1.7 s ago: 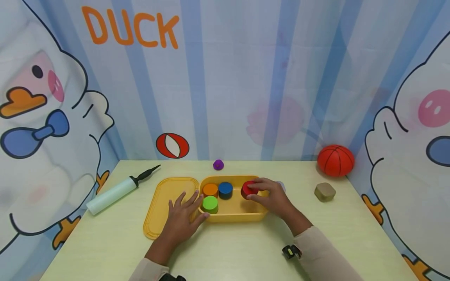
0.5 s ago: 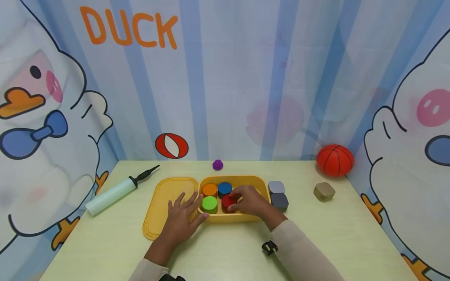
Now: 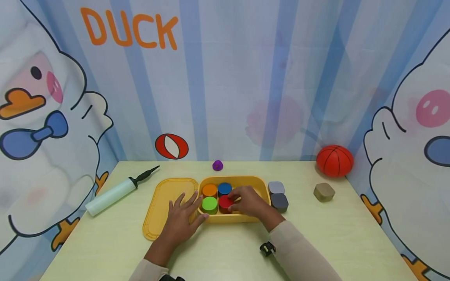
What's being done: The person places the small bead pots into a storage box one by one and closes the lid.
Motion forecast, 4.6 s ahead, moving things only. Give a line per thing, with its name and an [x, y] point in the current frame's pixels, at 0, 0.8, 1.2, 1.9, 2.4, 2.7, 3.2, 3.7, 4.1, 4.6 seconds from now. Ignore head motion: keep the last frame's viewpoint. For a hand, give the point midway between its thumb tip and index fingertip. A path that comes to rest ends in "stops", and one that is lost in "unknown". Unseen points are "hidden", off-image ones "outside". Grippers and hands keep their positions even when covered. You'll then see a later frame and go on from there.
right hand: [227, 199] [238, 191] [249, 186] [270, 187] [277, 194] [277, 197] [277, 198] [276, 200] stops

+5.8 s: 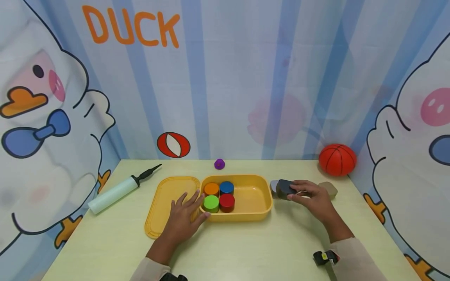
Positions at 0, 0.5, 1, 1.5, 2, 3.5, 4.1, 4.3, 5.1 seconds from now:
dark grey square bead pot: [285, 189] [272, 185] [257, 184] [249, 184] [245, 186] [241, 189] stops
right hand: [284, 188] [272, 183] [258, 181] [248, 181] [245, 182] [246, 183] [259, 177] [265, 177] [274, 182]

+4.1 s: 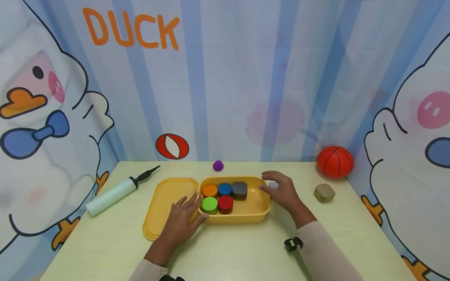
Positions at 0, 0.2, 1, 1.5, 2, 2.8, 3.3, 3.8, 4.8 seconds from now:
light grey square bead pot: [274, 186] [274, 186] [274, 186] [274, 186] [276, 190] [277, 190] [279, 186] [279, 181] [266, 180]
right hand: [257, 179] [263, 179] [272, 184] [274, 187] [274, 187] [276, 186] [277, 183] [279, 178] [268, 180]

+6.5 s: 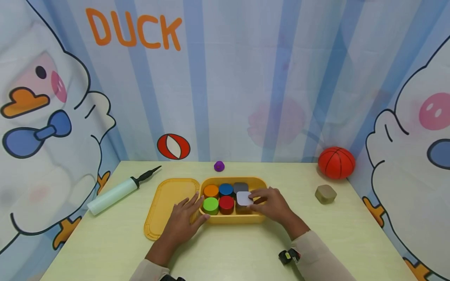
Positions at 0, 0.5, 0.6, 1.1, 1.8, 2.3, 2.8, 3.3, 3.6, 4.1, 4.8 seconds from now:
right hand: [246, 197] [246, 201] [245, 201] [244, 202] [242, 199] [243, 197] [254, 190] [265, 190] [275, 190] [290, 190] [306, 189]

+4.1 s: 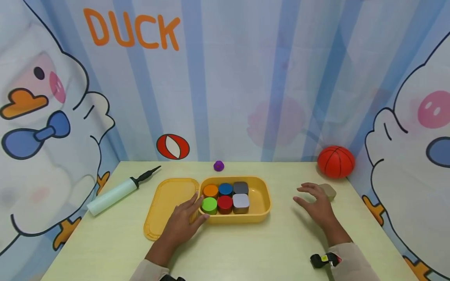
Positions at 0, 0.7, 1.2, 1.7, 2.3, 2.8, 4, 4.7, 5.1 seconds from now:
tan square bead pot: [328, 190] [328, 190] [325, 192] [324, 193] [323, 192] [316, 189] [292, 189] [277, 184] [266, 184]
right hand: [290, 189] [305, 188] [313, 186] [317, 188] [316, 188] [311, 185] [289, 188] [277, 184] [266, 183]

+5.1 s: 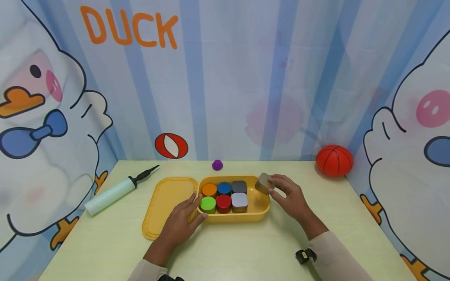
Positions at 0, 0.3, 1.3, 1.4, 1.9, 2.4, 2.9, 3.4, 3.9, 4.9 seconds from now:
tan square bead pot: [264, 183] [259, 184] [257, 191] stops
right hand: [265, 182] [260, 181] [256, 187] [256, 187] [255, 190] [255, 189] [255, 188] [243, 187] [222, 198] [191, 231]

